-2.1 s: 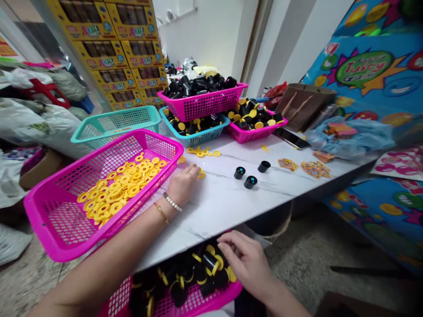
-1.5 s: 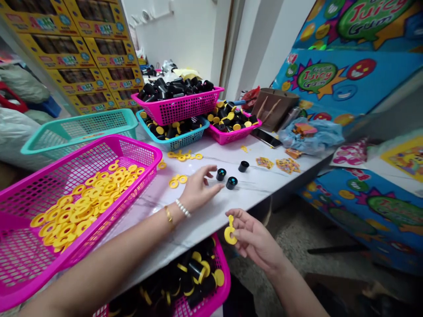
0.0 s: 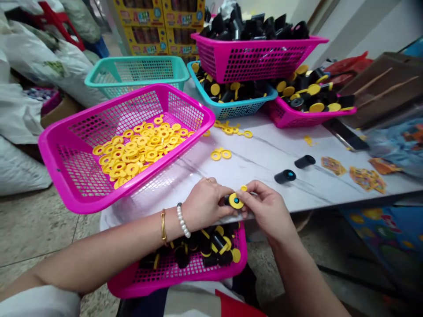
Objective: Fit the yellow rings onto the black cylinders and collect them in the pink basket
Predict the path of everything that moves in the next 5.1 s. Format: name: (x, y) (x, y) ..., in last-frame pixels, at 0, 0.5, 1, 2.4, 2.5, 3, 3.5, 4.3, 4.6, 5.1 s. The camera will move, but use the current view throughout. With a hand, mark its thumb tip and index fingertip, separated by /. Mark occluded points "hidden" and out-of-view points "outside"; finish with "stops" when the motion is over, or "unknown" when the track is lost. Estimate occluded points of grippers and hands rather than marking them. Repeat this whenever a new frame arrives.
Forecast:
yellow ring with tab: (226, 154) (226, 154) (226, 154) (226, 154) (245, 178) (287, 203) (265, 196) (261, 195) (258, 195) (264, 198)
black cylinder: (286, 177) (286, 177) (286, 177) (286, 177) (286, 177) (287, 175) (253, 195) (258, 197) (253, 197) (258, 200)
left hand: (238, 210)/(234, 204) (243, 200)/(243, 208) (243, 212)/(238, 207) (229, 164)/(224, 167) (253, 178)/(245, 182) (293, 185)/(288, 163) (261, 208)/(258, 194) (263, 188)/(255, 199) (271, 209)/(259, 198) (269, 206)/(266, 202)
right hand: (235, 191)/(242, 195) (237, 191)/(245, 191) (233, 199)/(237, 195) (244, 245)/(239, 238) (279, 223)/(279, 213) (298, 200)/(292, 199) (275, 190)/(270, 191) (263, 187)/(268, 194) (265, 191)/(262, 191) (263, 195)/(265, 191)

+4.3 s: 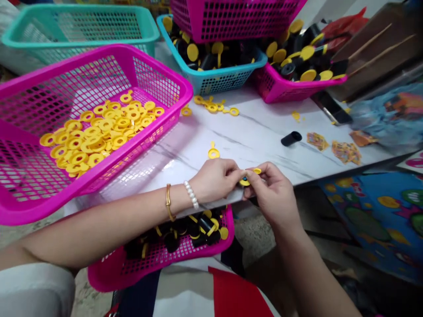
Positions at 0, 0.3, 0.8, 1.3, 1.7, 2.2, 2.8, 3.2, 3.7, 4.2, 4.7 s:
yellow ring with tab: (245, 180) (243, 181) (248, 183) (243, 183) (245, 182) (247, 184) (248, 183) (246, 191) (246, 190) (237, 219) hidden
yellow ring with tab: (213, 153) (213, 153) (213, 153) (213, 153) (213, 153) (213, 153) (213, 153) (213, 153) (213, 153) (213, 153) (223, 159)
black cylinder: (242, 183) (237, 183) (242, 186) (239, 187) (238, 189) (241, 190) (244, 189) (243, 196) (243, 196) (239, 227) hidden
left hand: (247, 174)/(239, 185) (254, 195)/(243, 183) (253, 192)/(250, 188) (257, 196)/(238, 184) (248, 199)/(239, 184) (250, 196)/(238, 185) (253, 192)/(245, 187) (252, 184)/(247, 195) (248, 182)/(245, 191) (241, 186)/(233, 188) (225, 158)/(222, 163)
right hand: (247, 173)/(252, 179) (248, 176)/(246, 177) (246, 181)/(249, 177) (241, 182)/(247, 181) (245, 194)/(241, 182) (243, 194)/(245, 185) (248, 185)/(246, 183) (248, 187)/(248, 187) (248, 183)/(246, 185) (239, 216)/(234, 210) (238, 195)/(231, 194)

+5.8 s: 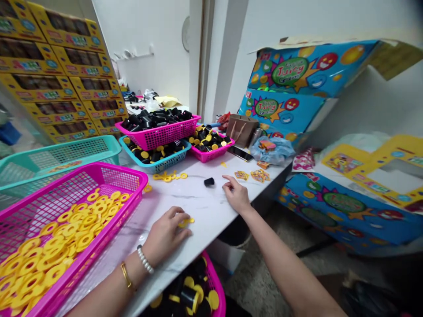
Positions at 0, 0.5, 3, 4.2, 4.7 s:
yellow ring with tab: (184, 223) (183, 223) hidden (147, 267) (142, 261)
black cylinder: (209, 182) (204, 172) hidden hidden hidden
pink basket of assembled pieces: (185, 292) (185, 292) (185, 292) (185, 292) outside
right hand: (227, 185)/(222, 176) (197, 177)/(198, 164) unknown

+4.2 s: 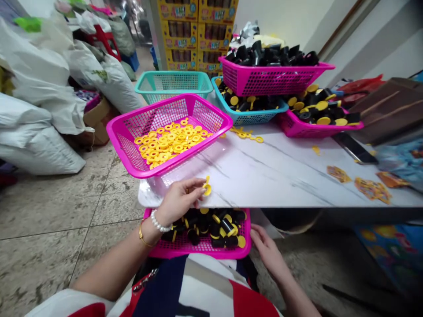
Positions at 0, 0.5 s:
left hand: (208, 189)/(208, 182) (151, 219)/(151, 213)

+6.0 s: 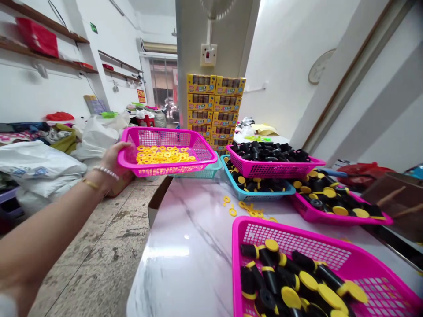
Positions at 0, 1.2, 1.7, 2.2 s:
pink basket of yellow rings: (167, 152) (194, 165) stops

